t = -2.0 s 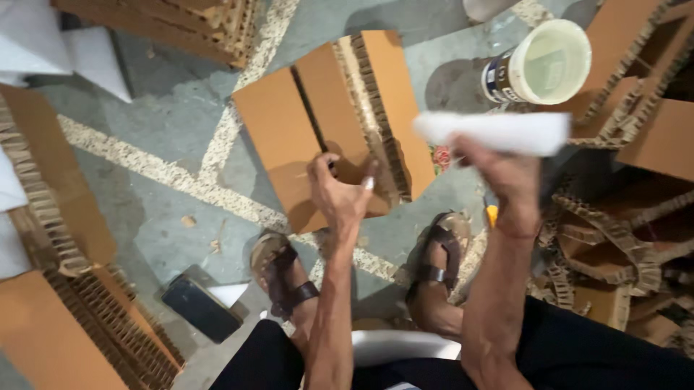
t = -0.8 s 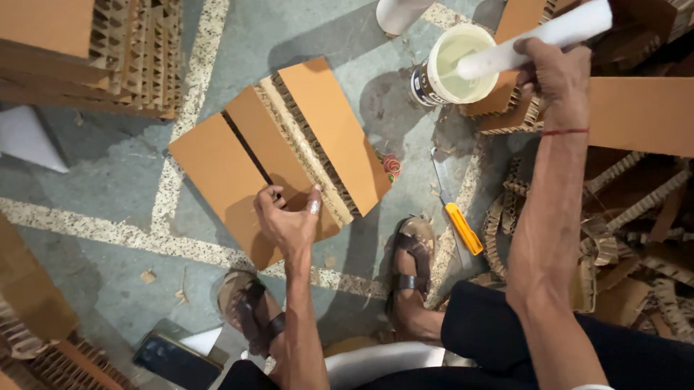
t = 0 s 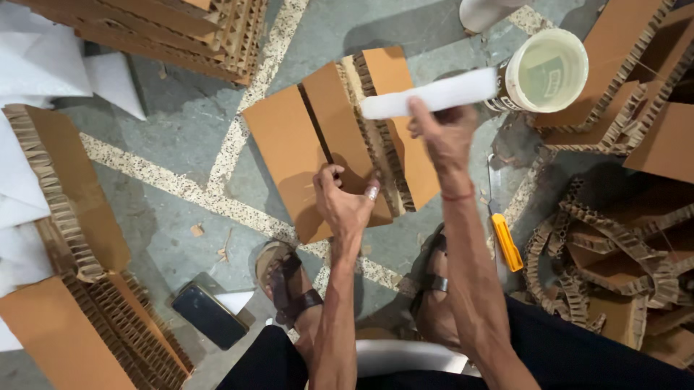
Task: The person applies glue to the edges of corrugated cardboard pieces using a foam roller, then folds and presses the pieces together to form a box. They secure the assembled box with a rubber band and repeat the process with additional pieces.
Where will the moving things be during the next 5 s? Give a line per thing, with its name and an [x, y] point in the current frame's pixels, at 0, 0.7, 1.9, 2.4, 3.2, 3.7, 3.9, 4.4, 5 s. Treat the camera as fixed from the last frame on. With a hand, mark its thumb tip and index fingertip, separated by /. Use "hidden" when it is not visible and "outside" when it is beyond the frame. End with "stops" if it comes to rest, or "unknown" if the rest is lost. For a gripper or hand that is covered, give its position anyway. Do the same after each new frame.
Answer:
white foam glue applicator: [432, 94] [382, 46] [395, 100] [384, 39] [346, 48] [392, 89] [379, 37] [431, 164] [419, 138]
right hand: [414, 101]/[420, 99] [361, 51]/[368, 48] [380, 122]/[388, 114] [364, 51]/[370, 47] [336, 60]/[349, 50] [381, 109]/[390, 96] [359, 54]/[372, 48] [414, 178]/[419, 160] [402, 152]/[410, 142]

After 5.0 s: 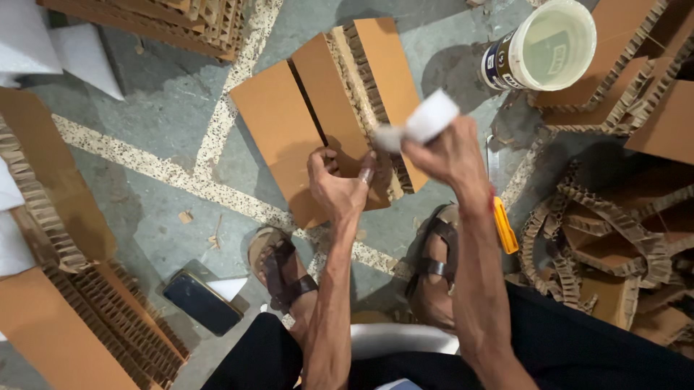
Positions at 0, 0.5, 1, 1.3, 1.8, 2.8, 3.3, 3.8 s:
white foam glue applicator: [423, 121] [408, 120] [401, 108] [420, 147] [411, 122] [456, 142] [458, 174] [461, 175]
grooved honeycomb cardboard piece: [329, 119] [323, 117] [325, 117] [325, 116] [322, 114] [318, 103] stops
left hand: [372, 156]/[333, 153] [370, 153]/[330, 151] [371, 152]/[329, 149] [371, 155]/[331, 148] [368, 152]/[329, 152] [357, 145]/[323, 145] [352, 140]/[320, 143] [351, 138]/[318, 141]
right hand: [405, 136]/[413, 126] [384, 129]/[393, 124] [379, 119]/[388, 102] [401, 162]/[408, 140] [390, 133]/[397, 120] [423, 156]/[431, 140] [436, 196]/[445, 173] [435, 193]/[449, 172]

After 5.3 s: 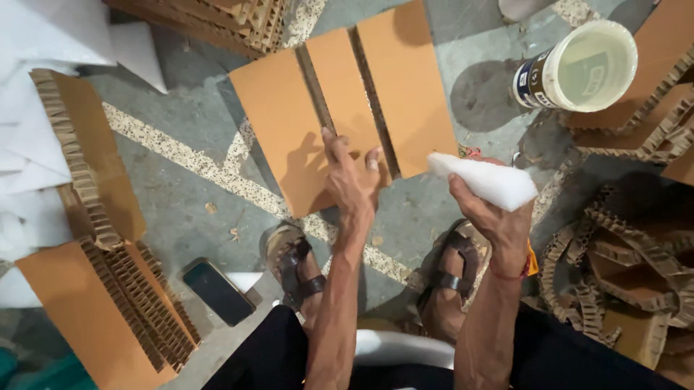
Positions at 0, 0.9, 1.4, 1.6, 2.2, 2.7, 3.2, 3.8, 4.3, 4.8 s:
white foam glue applicator: [486, 180] [515, 167] [530, 162] [546, 163] [628, 39] outside [654, 82] [483, 146] [445, 173] [435, 173]
grooved honeycomb cardboard piece: [345, 108] [359, 102] [365, 96] stops
left hand: [378, 149]/[345, 141] [382, 160]/[373, 139] [266, 132]/[167, 202] [361, 118]/[293, 108] [369, 170]/[366, 123] [377, 168]/[372, 120] [375, 163]/[372, 128] [383, 179]/[383, 146] [385, 181]/[385, 145] [386, 187]/[386, 145]
right hand: [451, 179]/[467, 164] [479, 161]/[505, 154] [490, 156]/[525, 146] [509, 157]/[542, 143] [598, 60]/[613, 50] outside [649, 83]/[639, 86] [467, 151]/[469, 144] [426, 172]/[436, 164] [417, 161]/[421, 155]

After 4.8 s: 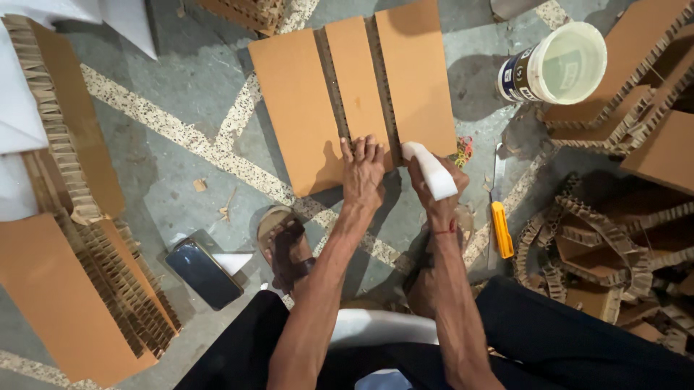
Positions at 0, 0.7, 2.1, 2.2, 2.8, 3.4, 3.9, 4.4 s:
white foam glue applicator: [430, 170] [414, 88] outside [403, 1] [422, 127] [433, 83] [431, 130] [413, 76]
left hand: [376, 186]/[378, 144] [376, 179]/[377, 148] [375, 175]/[378, 144] [373, 175]/[378, 145] [378, 178]/[380, 141] [375, 172]/[383, 139] [378, 167]/[379, 147] [359, 147]/[360, 116]
right hand: [413, 158]/[418, 152] [400, 80]/[405, 77] [387, 19]/[405, 5] [390, 33]/[409, 11] [414, 144]/[431, 144] [409, 88]/[418, 85] [416, 145]/[432, 146] [395, 99]/[409, 89]

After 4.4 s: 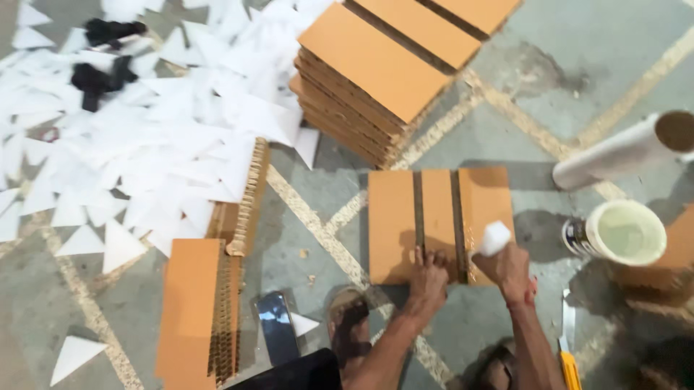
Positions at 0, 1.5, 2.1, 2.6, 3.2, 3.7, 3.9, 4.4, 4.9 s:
white foam glue applicator: [493, 238] [500, 237] [525, 257] [502, 262] [515, 288] [506, 242] [499, 218] [494, 182] [487, 177]
left hand: [440, 285]/[445, 260] [450, 300]/[463, 276] [450, 299]/[459, 278] [449, 305]/[458, 278] [449, 299]/[459, 277] [451, 306]/[461, 280] [449, 301]/[459, 278] stops
right hand: [477, 250]/[490, 247] [486, 248]/[498, 247] [501, 262]/[508, 253] [489, 269]/[499, 268] [497, 299]/[505, 291] [491, 243]/[496, 249] [487, 217]/[494, 224] [487, 186]/[498, 192] [479, 180]/[496, 183]

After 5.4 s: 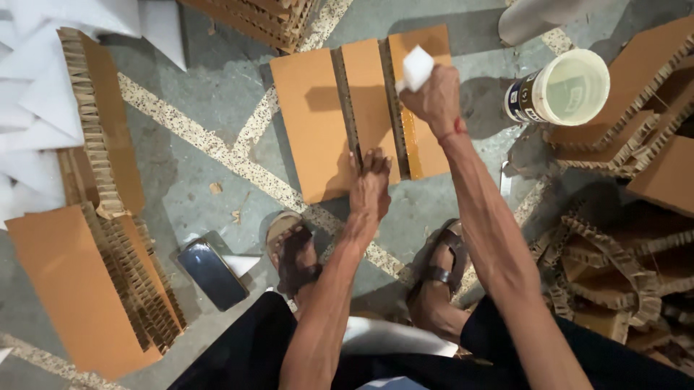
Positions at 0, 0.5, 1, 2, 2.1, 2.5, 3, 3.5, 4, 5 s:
white foam glue applicator: [415, 68] [425, 160] [461, 158] [631, 91] [633, 81] [638, 76] [632, 95] [492, 147] [405, 206] [394, 205]
grooved honeycomb cardboard piece: [367, 112] [367, 112] [367, 112] [396, 113] [398, 113] [397, 116] [401, 119] [393, 118] [397, 117] [399, 118]
left hand: [378, 187]/[387, 156] [384, 186]/[390, 156] [340, 153]/[329, 136] [351, 171]/[337, 161] [351, 171]/[336, 160] [352, 173]/[336, 164] [352, 177]/[340, 167] [343, 174]/[330, 165] stops
right hand: [403, 86]/[416, 79] [421, 185]/[433, 176] [437, 156]/[448, 150] [601, 101]/[617, 93] [594, 99]/[608, 91] [604, 85]/[606, 80] [612, 100]/[609, 106] [486, 146]/[486, 152] [387, 203]/[395, 198] [379, 193]/[386, 193]

